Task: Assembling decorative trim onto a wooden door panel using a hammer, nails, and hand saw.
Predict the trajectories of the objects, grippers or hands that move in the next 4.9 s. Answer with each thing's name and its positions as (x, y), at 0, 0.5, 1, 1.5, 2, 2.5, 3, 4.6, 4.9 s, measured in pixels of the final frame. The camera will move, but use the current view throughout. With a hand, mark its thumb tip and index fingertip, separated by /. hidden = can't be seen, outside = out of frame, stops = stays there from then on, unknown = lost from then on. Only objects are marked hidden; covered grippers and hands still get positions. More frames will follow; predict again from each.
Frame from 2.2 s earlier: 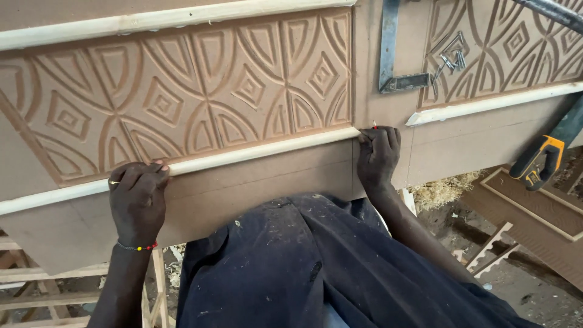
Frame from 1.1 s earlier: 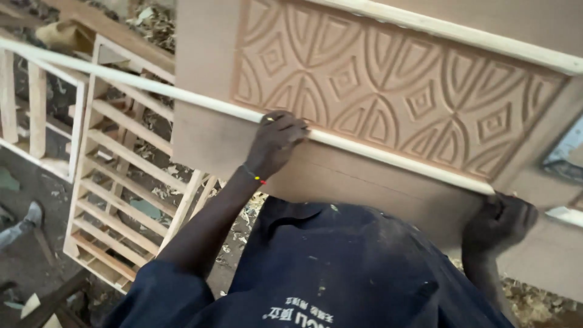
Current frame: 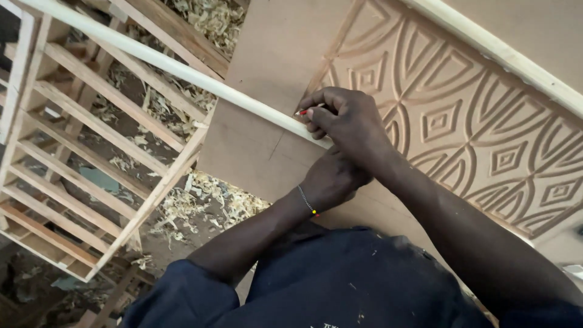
long pale wooden trim strip: (228, 93) (234, 96) (236, 97) (236, 97) (236, 97) (234, 96) (248, 104) hidden (470, 243)
left hand: (363, 179)/(362, 179) (365, 177)/(362, 178) (362, 184)/(365, 179) (362, 179)/(359, 181) (360, 180)/(360, 182) (362, 183)/(361, 181) (369, 173)/(374, 174) unknown
right hand: (311, 109)/(302, 105) (304, 106)/(296, 105) (307, 96)/(304, 96) (299, 101)/(294, 105) (298, 102)/(292, 105) (296, 101)/(290, 103) (415, 183)/(403, 176) (506, 248)/(504, 231) outside

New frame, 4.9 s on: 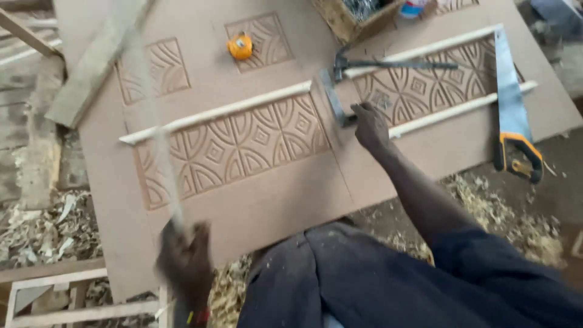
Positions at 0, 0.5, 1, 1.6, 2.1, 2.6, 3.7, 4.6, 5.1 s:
long pale wooden trim strip: (164, 159) (295, 103) (289, 119) (287, 113) (287, 117) (288, 117) (290, 105) (295, 120) (299, 115)
small red pencil: hidden hidden (340, 134) hidden hidden hidden (284, 123) hidden hidden
metal try square: (336, 108) (338, 121) (323, 123) (269, 122) (263, 125) (263, 124) (260, 122) (301, 113) (280, 115)
left hand: (203, 226)/(191, 227) (270, 173)/(266, 159) (275, 156)/(271, 136) (282, 143)/(263, 127) (289, 151)/(283, 133) (289, 150)/(283, 131) (286, 149)/(282, 132) (286, 151)/(283, 139) (295, 147)/(286, 130)
right hand: (363, 122)/(351, 109) (353, 147)/(346, 142) (337, 153)/(334, 141) (288, 148)/(283, 140) (285, 139)/(281, 138) (288, 139)/(283, 141) (285, 121)/(286, 121) (306, 138)/(308, 129) (296, 142)/(294, 129)

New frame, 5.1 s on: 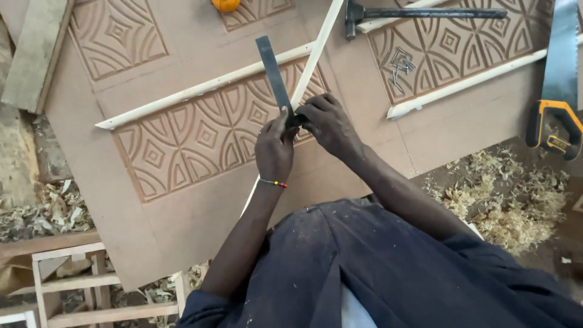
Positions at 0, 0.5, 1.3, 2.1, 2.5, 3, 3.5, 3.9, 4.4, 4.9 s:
long pale wooden trim strip: (301, 89) (299, 93) (297, 92) (298, 85) (300, 80) (305, 69) (301, 82) (306, 78) (250, 123) (218, 186)
small red pencil: hidden (318, 92) (313, 87) (283, 98) (280, 96) (285, 93) (328, 89) (354, 86) stops
metal try square: (278, 89) (279, 94) (283, 92) (286, 90) (287, 88) (287, 84) (285, 84) (336, 70) (345, 64) (345, 64)
left hand: (298, 129)/(286, 108) (297, 126)/(285, 108) (299, 125)/(286, 107) (298, 124)/(288, 113) (297, 123)/(287, 112) (297, 123)/(287, 111) (297, 125)/(284, 108) (289, 114)/(288, 119) (239, 178)/(254, 181) (229, 234)/(246, 232)
right hand: (299, 124)/(296, 109) (311, 120)/(312, 97) (309, 116)/(311, 95) (296, 105)/(296, 101) (294, 101)/(295, 99) (296, 98)/(299, 95) (307, 124)/(299, 107) (353, 105)/(351, 92) (472, 92)/(502, 85) (469, 117)/(490, 77)

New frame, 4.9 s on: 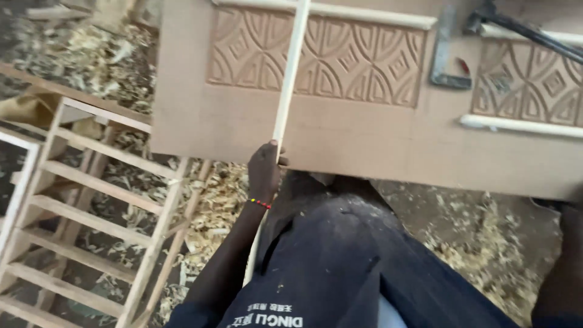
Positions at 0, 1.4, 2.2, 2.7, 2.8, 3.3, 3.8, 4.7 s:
long pale wooden trim strip: (286, 96) (434, 182) (431, 164) (431, 170) (435, 171) (437, 172) (432, 169) (404, 160)
hand saw with orange and black handle: hidden (524, 220) (496, 250) (518, 266) (520, 267) (513, 260) (505, 251) (478, 229)
left hand: (272, 143)/(284, 152) (422, 187)/(420, 193) (418, 179)/(415, 187) (417, 179)/(419, 191) (419, 180)/(424, 193) (421, 180)/(426, 194) (418, 178)/(417, 190) (396, 173)/(390, 166)
right hand: (553, 139)/outside (557, 296)/(551, 296) (540, 312)/(530, 281) (550, 323)/(536, 293) (550, 324)/(539, 294) (548, 316)/(535, 284) (539, 305)/(529, 276) (498, 276)/(497, 246)

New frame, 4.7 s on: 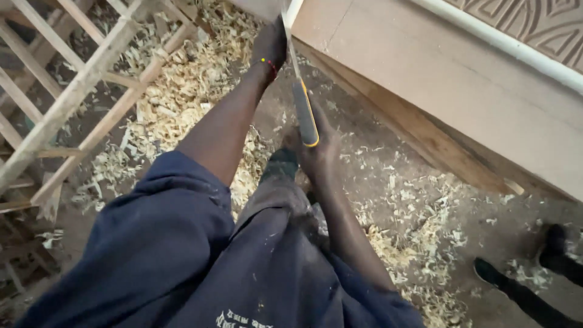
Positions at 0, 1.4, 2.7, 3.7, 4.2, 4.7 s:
long pale wooden trim strip: (293, 11) (290, 7) outside outside stops
short mitered wooden trim strip: hidden hidden hidden (223, 102) outside outside
hand saw with orange and black handle: (295, 66) (310, 115) (305, 105) outside (577, 60) (577, 60)
left hand: (284, 30)/(284, 22) (279, 14)/(287, 48) (277, 18)/(287, 46) outside/(272, 21) outside outside
right hand: (296, 133)/(308, 95) (321, 183)/(325, 168) (318, 187)/(324, 150) (464, 141)/(542, 125) (342, 44)/(344, 25) outside

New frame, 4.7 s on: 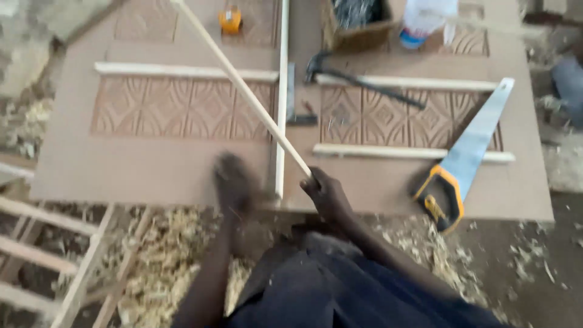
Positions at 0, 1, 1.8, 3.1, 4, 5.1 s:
short mitered wooden trim strip: (244, 89) (184, 86) (298, 81) (290, 86) (265, 73) (232, 80)
flat wooden glue stick: (487, 26) (494, 25) (439, 42) (352, 15) (337, 98) (313, 148)
left hand: (240, 175)/(234, 160) (199, 100)/(192, 89) (287, 95)/(289, 85) (277, 112)/(280, 98) (258, 85)/(264, 70) (223, 75)/(225, 62)
right hand: (300, 183)/(304, 169) (444, 48)/(442, 26) (443, 64)/(443, 63) (371, 61)/(364, 33) (353, 119)/(342, 103) (337, 157)/(326, 153)

